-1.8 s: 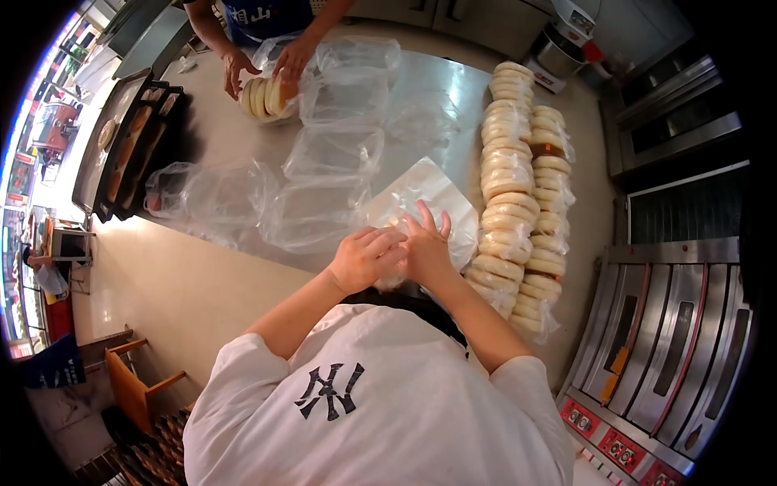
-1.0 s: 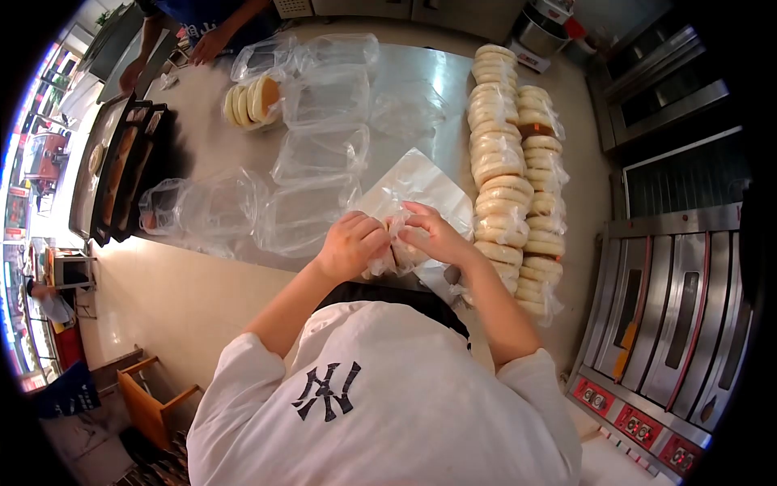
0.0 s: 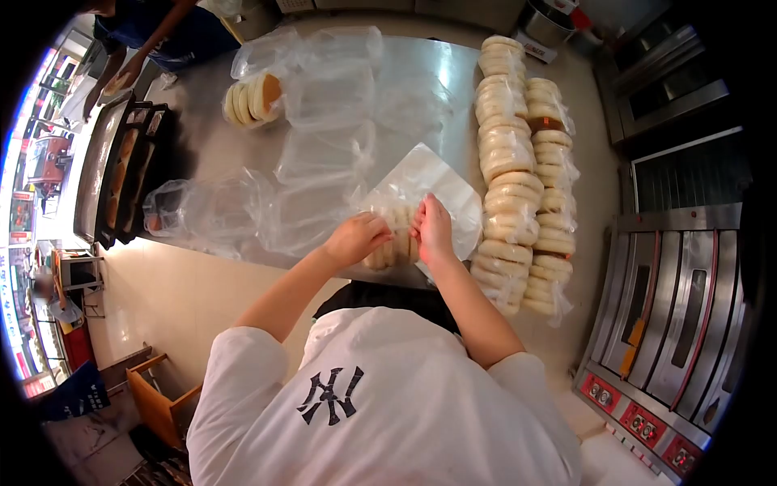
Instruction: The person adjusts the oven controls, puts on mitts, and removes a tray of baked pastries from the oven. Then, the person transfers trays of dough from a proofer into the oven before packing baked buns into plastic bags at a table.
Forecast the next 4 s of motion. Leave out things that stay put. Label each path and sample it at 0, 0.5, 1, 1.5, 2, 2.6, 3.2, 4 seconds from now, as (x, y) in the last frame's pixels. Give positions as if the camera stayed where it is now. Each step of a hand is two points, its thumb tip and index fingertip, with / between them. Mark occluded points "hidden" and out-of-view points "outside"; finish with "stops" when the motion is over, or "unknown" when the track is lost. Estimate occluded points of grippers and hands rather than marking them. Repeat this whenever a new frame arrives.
clear plastic bag of buns: (393, 238) (404, 249) (407, 255) (408, 253) (400, 252) (400, 250) (403, 253) (404, 255)
left hand: (388, 240)/(385, 234) (395, 267)/(392, 262) (396, 262)/(396, 260) (402, 250)/(390, 244) (398, 251)/(396, 229) (400, 263)/(400, 259) (400, 263)/(403, 258) (402, 268)/(407, 259)
right hand: (429, 196)/(421, 213) (406, 246)/(407, 250) (402, 280)/(400, 274) (402, 264)/(403, 260) (401, 266)/(405, 264) (397, 268)/(414, 259) (409, 264)/(409, 246) (413, 255)/(405, 250)

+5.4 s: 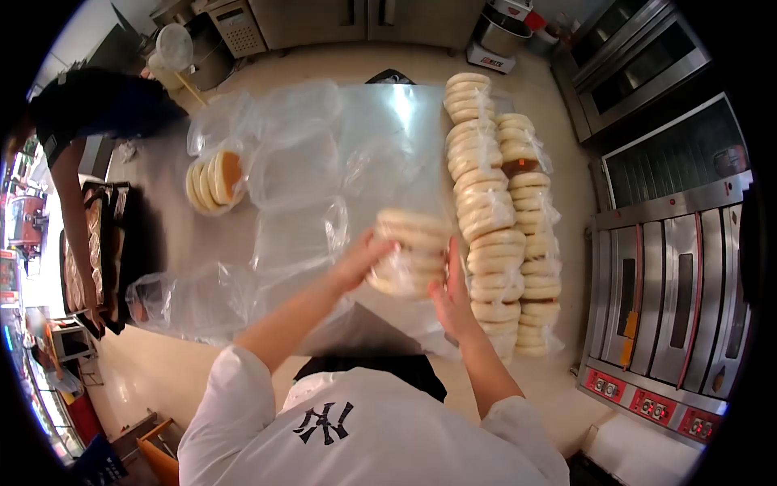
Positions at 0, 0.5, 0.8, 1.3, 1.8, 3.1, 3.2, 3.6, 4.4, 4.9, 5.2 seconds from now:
clear plastic bag of buns: (409, 253) (424, 91) (425, 98) stops
clear plastic bag of buns: (215, 180) (215, 180) (215, 180) (215, 180) (214, 184) (187, 183) (186, 185) (156, 192) (428, 347) (464, 362) (448, 344)
left hand: (392, 238)/(396, 234) (408, 75)/(418, 85) (418, 79)/(407, 97) (259, 159)/(248, 141) (191, 181)/(186, 184) (144, 178)/(152, 177) (142, 180)/(150, 179) (135, 176)/(144, 173) (413, 354)/(423, 331) (442, 359)/(439, 358) (497, 343)/(492, 342)
right hand: (426, 280)/(448, 244) (468, 247)/(484, 221) (467, 244)/(480, 216) (339, 226)/(336, 205) (226, 169)/(237, 173) (215, 172)/(220, 164) (214, 167)/(221, 164) (169, 157)/(169, 158) (435, 305)/(425, 283) (500, 347)/(502, 342) (518, 320)/(518, 317)

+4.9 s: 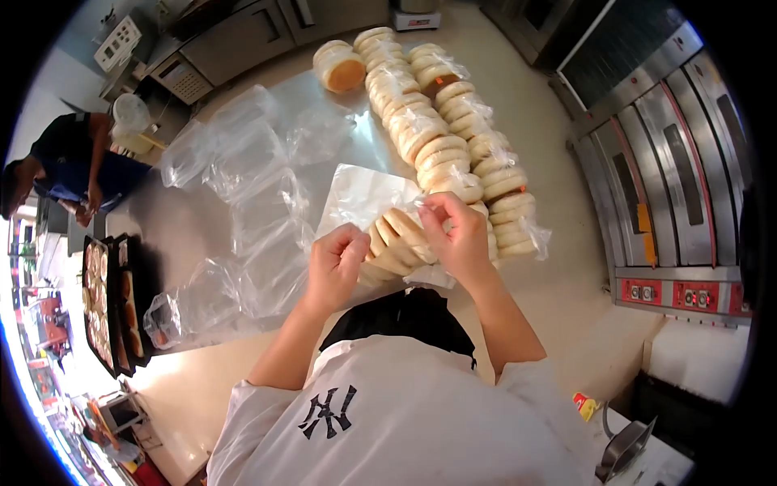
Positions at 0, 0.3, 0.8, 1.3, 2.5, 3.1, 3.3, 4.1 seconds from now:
clear plastic bag of buns: (397, 244) (388, 241) (408, 211) (409, 228) (366, 257) (377, 244) (360, 245) (370, 268)
left hand: (369, 245)/(369, 246) (431, 219)/(424, 219) (421, 221)/(424, 215) (423, 226)/(423, 216) (374, 214)/(385, 217) (373, 244)/(371, 234) (364, 267)/(363, 265) (401, 292)/(399, 289)
right hand: (422, 213)/(425, 208) (451, 195)/(453, 194) (453, 182)/(453, 180) (438, 190)/(438, 189) (376, 235)/(376, 226) (408, 193)/(407, 189) (394, 218)/(388, 207) (386, 264)/(381, 235)

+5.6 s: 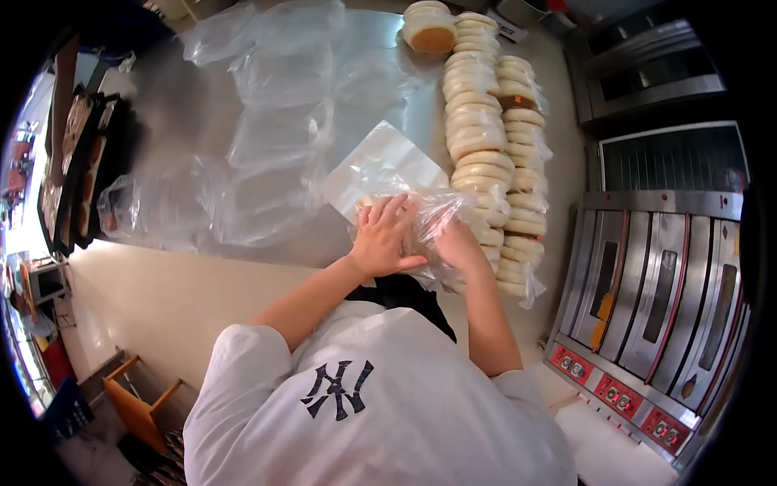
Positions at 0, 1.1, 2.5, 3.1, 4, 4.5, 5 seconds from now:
clear plastic bag of buns: (397, 231) (423, 240) (401, 260) (407, 241) (394, 252) (385, 231) (392, 239)
left hand: (423, 261)/(412, 203) (405, 218)/(407, 227) (436, 217)/(427, 235) (395, 246)/(402, 240) (382, 235)/(380, 234) (359, 230)/(361, 237) (368, 243)/(364, 258)
right hand: (440, 226)/(439, 218) (446, 234)/(450, 227) (447, 228)/(453, 228) (406, 237)/(406, 215) (380, 229)/(379, 220) (430, 221)/(415, 228) (440, 210)/(425, 216)

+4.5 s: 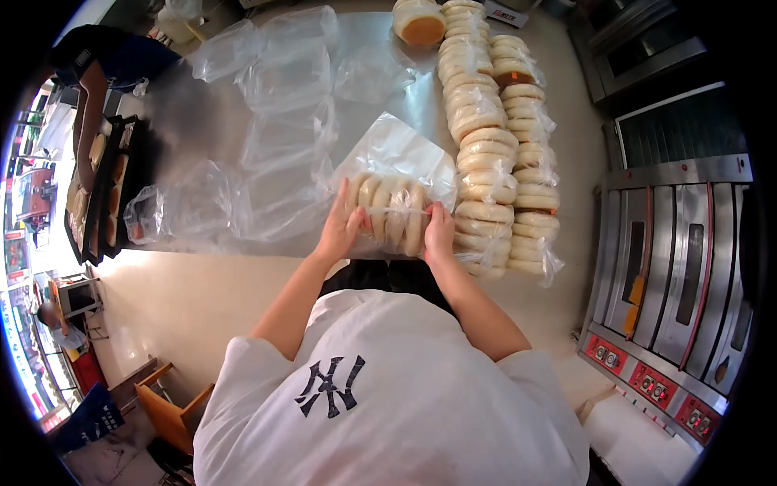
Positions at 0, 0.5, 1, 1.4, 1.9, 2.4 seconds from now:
clear plastic bag of buns: (390, 215) (397, 221) (395, 219) (394, 216) (400, 218) (410, 209)
left hand: (362, 214)/(365, 221) (371, 226)/(369, 241) (377, 204)/(380, 213) (398, 203)/(398, 197) (398, 200)/(393, 196) (389, 193)/(387, 192)
right hand: (436, 203)/(423, 211) (443, 190)/(430, 198) (447, 176)/(434, 181) (423, 161)/(416, 173) (406, 188)/(405, 181) (399, 203)/(401, 198)

